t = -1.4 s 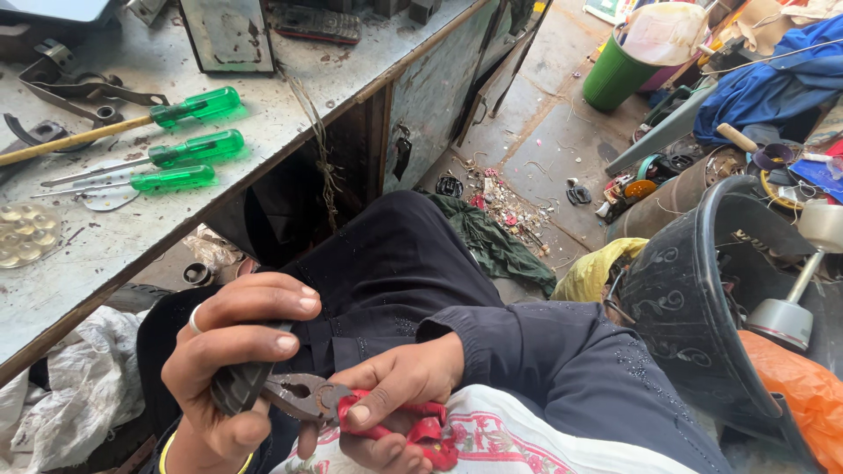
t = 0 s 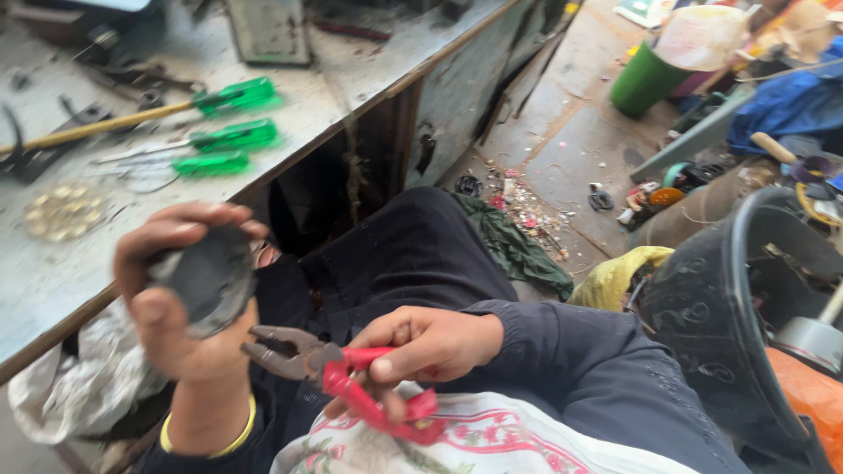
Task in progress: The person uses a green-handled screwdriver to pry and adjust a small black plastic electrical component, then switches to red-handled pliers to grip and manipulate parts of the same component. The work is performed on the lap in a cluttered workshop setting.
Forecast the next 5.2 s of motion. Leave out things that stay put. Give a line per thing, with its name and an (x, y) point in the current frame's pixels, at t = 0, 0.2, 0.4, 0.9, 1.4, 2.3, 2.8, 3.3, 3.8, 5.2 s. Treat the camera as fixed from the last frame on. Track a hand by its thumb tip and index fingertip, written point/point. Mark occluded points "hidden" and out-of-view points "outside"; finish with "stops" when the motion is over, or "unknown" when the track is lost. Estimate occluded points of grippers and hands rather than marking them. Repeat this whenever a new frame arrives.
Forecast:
round black ribbed plastic cap: (208, 278) (241, 275) (259, 264) (244, 297) (267, 345) (268, 332) (257, 343) (278, 282) (239, 248) (336, 232)
red-handled pliers: (336, 367) (355, 360) (384, 333) (388, 344) (390, 361) (383, 363) (351, 383) (348, 353) (348, 319) (377, 318)
left hand: (143, 301)/(200, 247) (189, 290)/(236, 228) (222, 284)/(279, 222) (214, 360)/(300, 243) (267, 444)/(324, 295) (270, 420)/(324, 277) (255, 417)/(304, 300) (290, 288)/(313, 248) (159, 229)/(232, 199) (325, 221)/(355, 195)
right hand: (380, 367)/(343, 382) (399, 352)/(361, 369) (414, 330)/(378, 352) (417, 335)/(378, 363) (422, 357)/(385, 376) (404, 349)/(363, 378) (367, 368)/(342, 424) (359, 353)/(348, 381) (361, 356)/(332, 339) (427, 325)/(377, 318)

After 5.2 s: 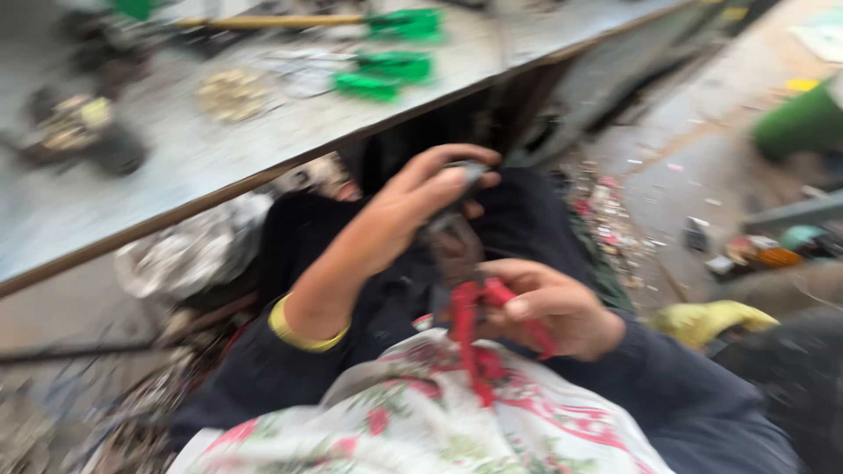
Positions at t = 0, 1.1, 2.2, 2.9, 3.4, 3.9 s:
round black ribbed plastic cap: (457, 187) (402, 169) (432, 167) (436, 180) (454, 195) (445, 190)
red-handled pliers: (466, 283) (430, 265) (463, 264) (459, 269) (468, 279) (469, 269)
left hand: (455, 173)/(484, 155) (397, 175)/(423, 119) (435, 166)/(467, 144) (446, 183)/(474, 159) (463, 195)/(488, 191) (459, 187)/(473, 170)
right hand: (519, 308)/(462, 284) (507, 319)/(435, 279) (516, 310)/(470, 263) (503, 307)/(466, 262) (492, 319)/(458, 295) (470, 311)/(452, 279)

